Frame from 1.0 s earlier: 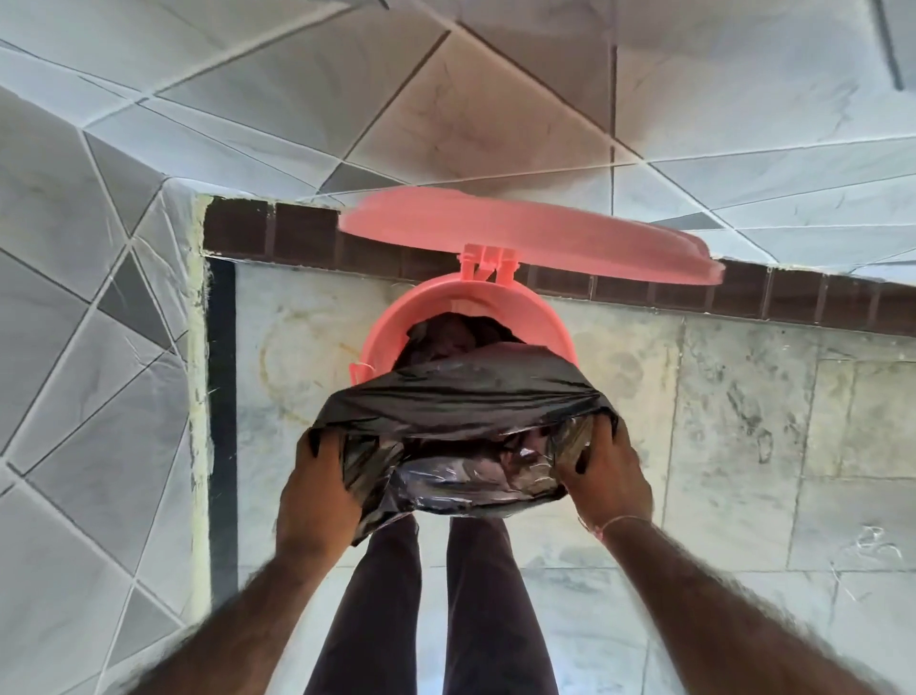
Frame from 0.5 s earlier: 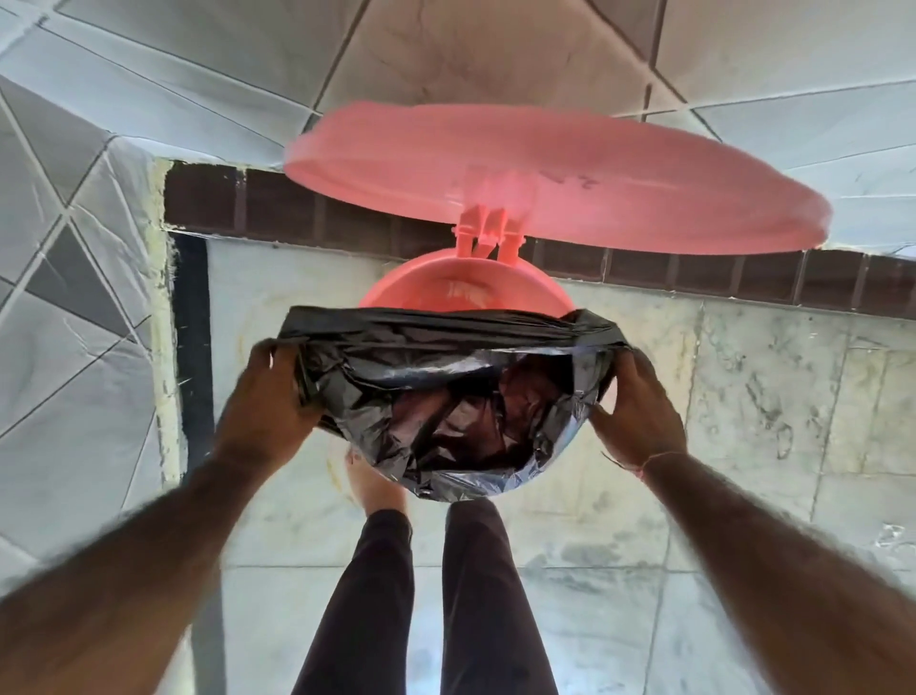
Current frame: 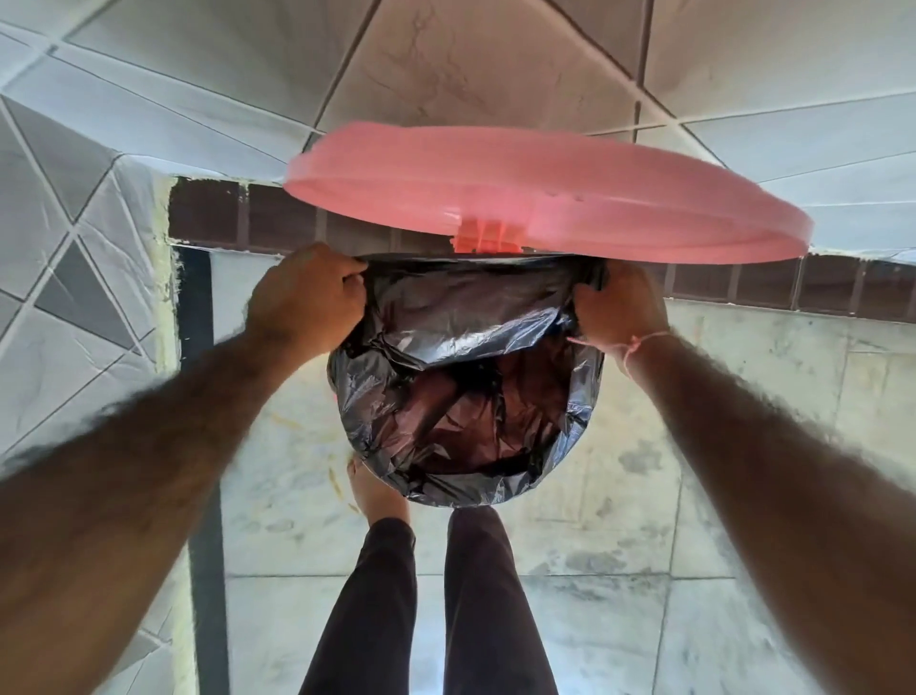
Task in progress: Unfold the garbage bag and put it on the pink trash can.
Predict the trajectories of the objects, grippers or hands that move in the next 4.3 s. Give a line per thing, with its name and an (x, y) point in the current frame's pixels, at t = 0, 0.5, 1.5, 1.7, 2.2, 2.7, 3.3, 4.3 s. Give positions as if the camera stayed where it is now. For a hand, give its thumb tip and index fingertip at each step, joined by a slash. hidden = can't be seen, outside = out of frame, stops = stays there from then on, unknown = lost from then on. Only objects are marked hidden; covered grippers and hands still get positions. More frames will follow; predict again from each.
black garbage bag: (467, 375) (458, 383) (467, 384) (465, 384) (460, 389) (466, 387) (460, 402) (460, 402)
pink trash can lid: (547, 192) (547, 192) (547, 192) (547, 192) (547, 192) (547, 192) (547, 192) (465, 425)
left hand: (348, 270)/(359, 265) (348, 305)/(350, 328) (334, 376)/(346, 382) (274, 334)/(292, 369) (411, 283)/(425, 309) (337, 359)/(340, 346) (250, 216)/(285, 225) (383, 400)/(363, 370)
right hand: (586, 289)/(579, 298) (573, 295)/(560, 338) (580, 386)/(569, 362) (600, 377)/(584, 363) (514, 304)/(496, 295) (585, 348)/(579, 352) (747, 270)/(691, 285) (555, 428)/(557, 368)

